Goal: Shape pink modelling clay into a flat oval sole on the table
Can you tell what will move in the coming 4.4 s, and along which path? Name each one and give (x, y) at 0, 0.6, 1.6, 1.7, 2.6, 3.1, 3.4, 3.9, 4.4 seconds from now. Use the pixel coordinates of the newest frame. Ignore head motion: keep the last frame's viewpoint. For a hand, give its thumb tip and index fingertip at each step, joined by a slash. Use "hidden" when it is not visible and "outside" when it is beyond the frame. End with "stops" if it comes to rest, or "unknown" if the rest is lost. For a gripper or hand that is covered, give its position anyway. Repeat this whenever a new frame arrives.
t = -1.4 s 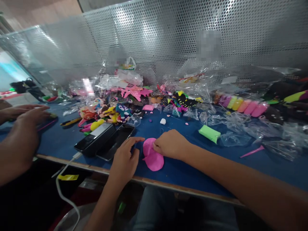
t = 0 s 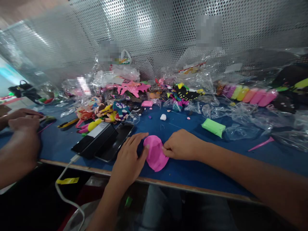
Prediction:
flat pink clay piece: (156, 154) (156, 153) (176, 98) (176, 99) (177, 104) (178, 104) (180, 103) (185, 110) (189, 106)
pink plastic sculpting knife: hidden (176, 127) (187, 128) stops
left hand: (145, 145)/(148, 134) (151, 138)/(152, 135) (178, 82)/(184, 87) (176, 82)/(182, 85) (177, 87)/(184, 90) (177, 84)/(186, 89) (179, 89)/(183, 94) (187, 98)/(190, 103) (196, 111)/(196, 111)
right hand: (163, 147)/(172, 153) (177, 117)/(184, 124) (170, 104)/(170, 108) (170, 108)/(169, 112) (170, 107)/(167, 112) (175, 100)/(172, 108) (183, 93)/(180, 107) (185, 94)/(182, 99) (188, 94)/(186, 99)

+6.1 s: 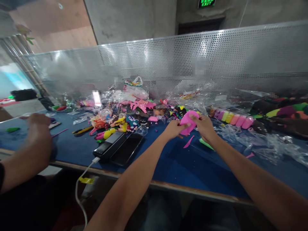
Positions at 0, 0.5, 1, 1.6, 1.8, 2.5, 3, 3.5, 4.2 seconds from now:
flat pink clay piece: (188, 123) (165, 165) (167, 170) (164, 166) (161, 155) (173, 165) (169, 161) (165, 161) (164, 156)
left hand: (191, 126)/(189, 127) (143, 160)/(146, 155) (162, 160)/(170, 159) (159, 152)/(161, 150) (158, 143)/(158, 142) (170, 163)/(172, 151) (161, 154)/(165, 144) (163, 154)/(170, 146) (162, 164)/(163, 144)
right hand: (189, 115)/(188, 117) (160, 152)/(158, 150) (165, 140)/(161, 137) (164, 144)/(161, 141) (162, 149)/(158, 138) (177, 156)/(172, 151) unknown

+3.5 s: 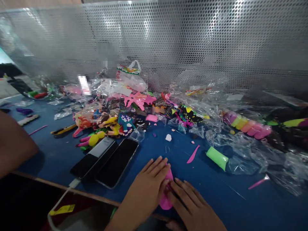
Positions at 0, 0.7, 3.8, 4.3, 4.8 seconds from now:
left hand: (164, 175)/(173, 164) (163, 190)/(165, 164) (147, 182)/(155, 173) (148, 182)/(155, 170) (148, 184)/(157, 170)
right hand: (170, 216)/(166, 192) (181, 203)/(181, 179) unknown

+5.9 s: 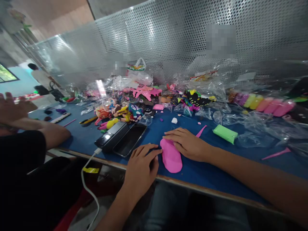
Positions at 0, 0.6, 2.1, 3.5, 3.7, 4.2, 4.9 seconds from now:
flat pink clay piece: (171, 156) (173, 155) (167, 133) (170, 138) (172, 143) (172, 161) (175, 159)
pink plastic sculpting knife: (201, 132) (199, 134) (183, 127) (184, 125) (186, 132) (180, 133) (190, 134)
left hand: (155, 157)/(163, 151) (155, 156)/(168, 145) (166, 135)/(169, 132) (167, 135)/(169, 133) (169, 138)/(171, 136) (167, 157)/(170, 149) (173, 164)/(175, 149)
right hand: (174, 142)/(163, 139) (200, 130)/(193, 130) (186, 125)/(180, 126) (188, 127)/(184, 124) (189, 129)/(187, 130) (186, 142)/(176, 144) (183, 144)/(174, 146)

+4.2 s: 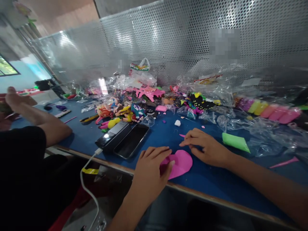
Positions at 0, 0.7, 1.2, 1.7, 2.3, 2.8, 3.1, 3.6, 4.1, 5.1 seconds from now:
flat pink clay piece: (177, 164) (179, 162) (175, 166) (174, 167) (176, 170) (183, 166) stops
pink plastic sculpting knife: (184, 136) (194, 137) stops
left hand: (171, 161)/(174, 152) (177, 168)/(179, 152) (171, 164)/(173, 153) (170, 161)/(172, 153) (170, 168)/(170, 162) (172, 162)/(174, 162) (168, 164)/(175, 156) (172, 161)/(178, 156) (172, 159)/(177, 154) (174, 167)/(179, 159)
right hand: (191, 146)/(180, 147) (188, 148)/(178, 149) (184, 162)/(174, 155) (178, 163)/(171, 156) (183, 166)/(178, 155) (177, 145)/(174, 143) (189, 161)/(181, 154) (189, 163)/(182, 157) (189, 163)/(182, 156) (190, 158)/(180, 151)

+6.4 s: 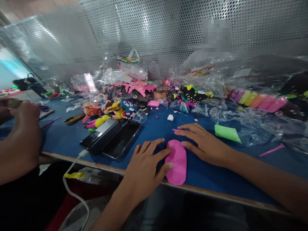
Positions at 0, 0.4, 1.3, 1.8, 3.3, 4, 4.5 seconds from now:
flat pink clay piece: (176, 162) (176, 163) (175, 162) (178, 158) (175, 153) (182, 159) (177, 159)
pink plastic sculpting knife: (179, 130) (179, 130) (179, 130) (179, 130) (186, 130) (185, 128) (182, 139)
left hand: (171, 164)/(173, 148) (174, 166)/(174, 146) (163, 148)/(165, 142) (177, 152)/(173, 156) (181, 163)/(171, 146) (174, 155)/(181, 141) (190, 188)/(189, 162)
right hand: (183, 144)/(173, 135) (184, 161)/(171, 142) (173, 144)/(171, 140) (177, 135)/(174, 140) (189, 130)/(189, 131) (187, 130)/(179, 127) (186, 140)/(181, 142)

